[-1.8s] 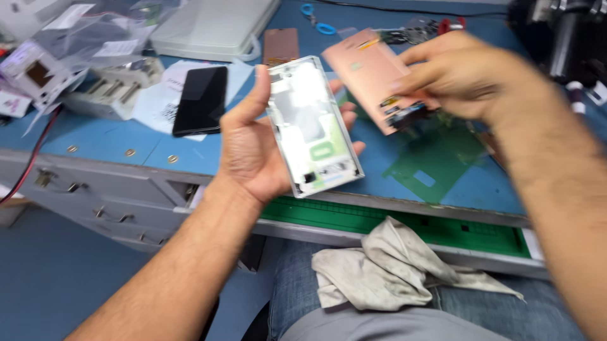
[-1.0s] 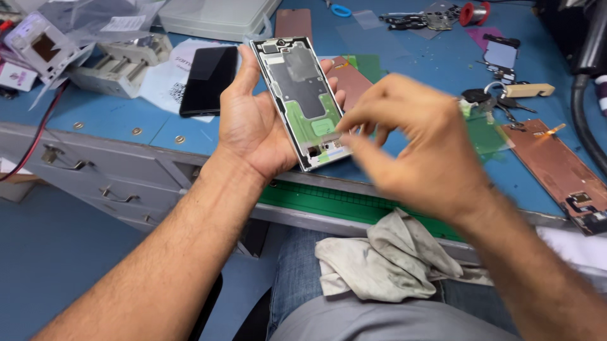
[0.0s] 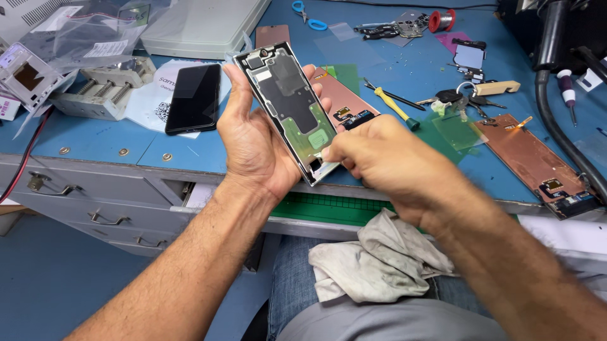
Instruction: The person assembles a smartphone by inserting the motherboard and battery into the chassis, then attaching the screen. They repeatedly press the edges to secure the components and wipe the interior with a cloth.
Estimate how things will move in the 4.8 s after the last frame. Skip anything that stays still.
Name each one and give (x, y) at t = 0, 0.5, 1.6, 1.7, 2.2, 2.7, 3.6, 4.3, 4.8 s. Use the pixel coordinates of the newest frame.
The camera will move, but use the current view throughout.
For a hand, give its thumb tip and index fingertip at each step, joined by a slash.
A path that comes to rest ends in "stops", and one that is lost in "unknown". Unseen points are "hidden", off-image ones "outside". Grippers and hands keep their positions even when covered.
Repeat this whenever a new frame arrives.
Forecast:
silver phone chassis: (289, 112) (275, 114) (280, 118) (285, 115) (283, 116) (297, 111) (346, 134) stops
copper-backed display panel: (343, 100) (343, 100) (338, 74) (341, 71) (333, 95) (422, 42) (458, 46) (419, 68) (418, 69)
green adhesive liner film: (311, 135) (392, 63) hidden hidden (386, 56) stops
clear screen protector film: hidden hidden (367, 119) (371, 119) (368, 131) (453, 82) hidden (439, 62) hidden
left hand: (217, 66)/(302, 65) (195, 76)/(281, 65) (210, 72)/(288, 63) (211, 68)/(292, 61) (208, 73)/(283, 57) (236, 55)/(288, 67) (406, 23)/(384, 29) (407, 17)/(428, 60) (397, 28)/(429, 71)
right hand: (328, 152)/(331, 166) (432, 63)/(435, 65) (342, 61)/(348, 68) (340, 56)/(345, 62) (384, 96)/(366, 85) (479, 58)/(465, 55) (458, 49)/(466, 32) (477, 59)/(480, 43) unknown

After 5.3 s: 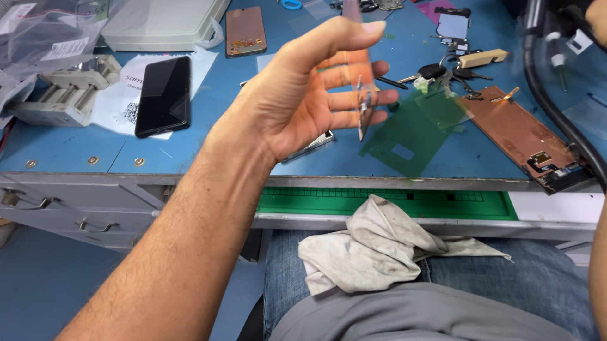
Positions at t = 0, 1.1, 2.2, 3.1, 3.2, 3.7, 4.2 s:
silver phone chassis: (313, 144) (313, 144) (270, 108) (286, 101) (286, 102) (282, 104) (277, 110)
copper-backed display panel: (360, 68) (358, 77) (369, 70) (357, 70) (348, 77) (319, 82) (299, 89)
left hand: (371, 29)/(372, 47) (234, 65)/(238, 64) (230, 94)/(241, 46) (240, 88)/(260, 45) (241, 87)/(261, 46) (242, 86)/(258, 57) (243, 84)/(259, 58)
right hand: outside/(466, 1) (372, 78)/(353, 88) (394, 71)/(366, 74) (367, 103)/(361, 53) (354, 115)/(341, 48) (331, 127)/(321, 71) (322, 141)/(314, 82)

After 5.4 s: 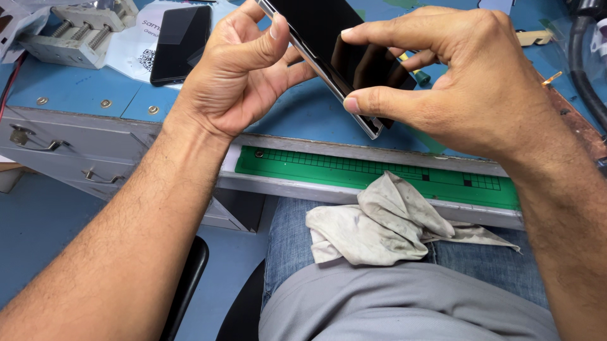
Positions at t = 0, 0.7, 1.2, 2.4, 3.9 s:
silver phone chassis: (321, 68) (321, 70) (324, 75) (331, 79) (341, 61)
copper-backed display panel: (340, 49) (340, 52) (343, 56) (351, 58) (344, 57)
left hand: (277, 25)/(298, 3) (281, 27)/(298, 1) (286, 34)/(299, 2) (289, 37)/(311, 7) outside
right hand: (354, 106)/(352, 38) (355, 109)/(353, 40) (355, 114)/(351, 44) (365, 118)/(356, 43) (351, 107)/(342, 29)

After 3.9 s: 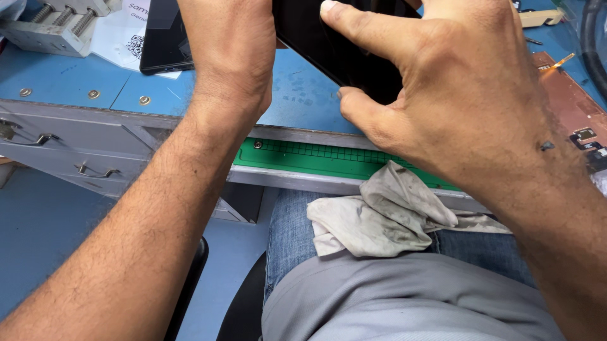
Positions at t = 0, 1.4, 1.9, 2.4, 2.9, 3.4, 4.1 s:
silver phone chassis: (337, 47) (342, 25) (337, 19) (337, 21) (333, 27) (328, 35) (336, 28)
copper-backed display panel: (340, 43) (345, 21) (340, 15) (340, 16) (337, 18) (331, 23) (340, 21)
right hand: (347, 96)/(337, 12) (385, 74)/(437, 47) (390, 75)/(448, 53) (391, 76)/(438, 42) (391, 70)/(435, 66) (398, 90)/(425, 8) (428, 79)/(483, 100)

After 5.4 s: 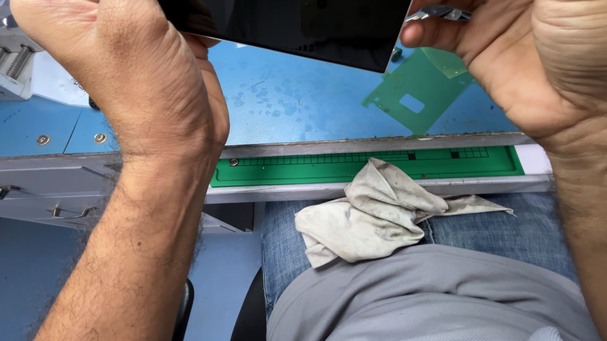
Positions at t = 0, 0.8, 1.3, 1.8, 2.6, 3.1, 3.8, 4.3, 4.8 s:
silver phone chassis: (289, 24) (288, 15) (309, 4) outside outside (312, 3) (289, 9) outside (289, 9)
copper-backed display panel: (289, 24) (288, 15) hidden hidden hidden hidden hidden hidden (291, 4)
left hand: outside/(139, 42) outside outside unknown
right hand: outside/(457, 7) outside/(467, 8) outside (449, 1)/outside outside (392, 10)/(383, 0) (333, 13)/(306, 2) (316, 16)/(276, 2) outside

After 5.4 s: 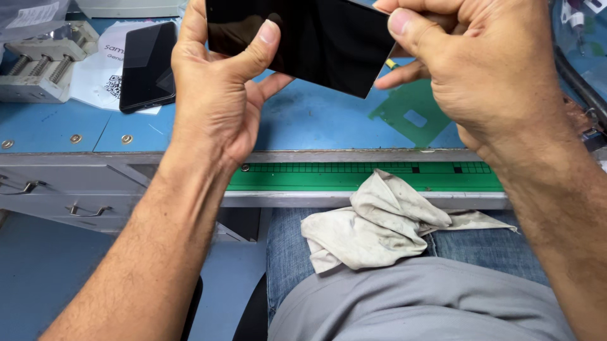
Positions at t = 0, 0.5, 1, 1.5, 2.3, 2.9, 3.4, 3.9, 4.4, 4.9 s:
silver phone chassis: (302, 40) (304, 40) (308, 36) (310, 41) (288, 42) (259, 48) (292, 31) (298, 47) (276, 43) (306, 40)
copper-backed display panel: (302, 43) (304, 46) (308, 47) (310, 53) (278, 51) (257, 52) (293, 36) (298, 52) (272, 46) (306, 40)
left hand: (275, 30)/outside (292, 41)/(254, 4) (295, 38)/(258, 24) (296, 45)/(264, 31) (297, 44)/(258, 35) (303, 45)/(262, 31) (267, 19)/(250, 10) (281, 33)/(257, 25) (286, 28)/(252, 31) (308, 14)/outside
right hand: (394, 14)/(381, 6) (393, 25)/(383, 39) (348, 24)/(371, 38) (348, 38)/(344, 26) (300, 23)/(344, 32) (231, 5)/(335, 33) (368, 9)/(357, 2) (321, 6)/(358, 25) (270, 7)/outside outside

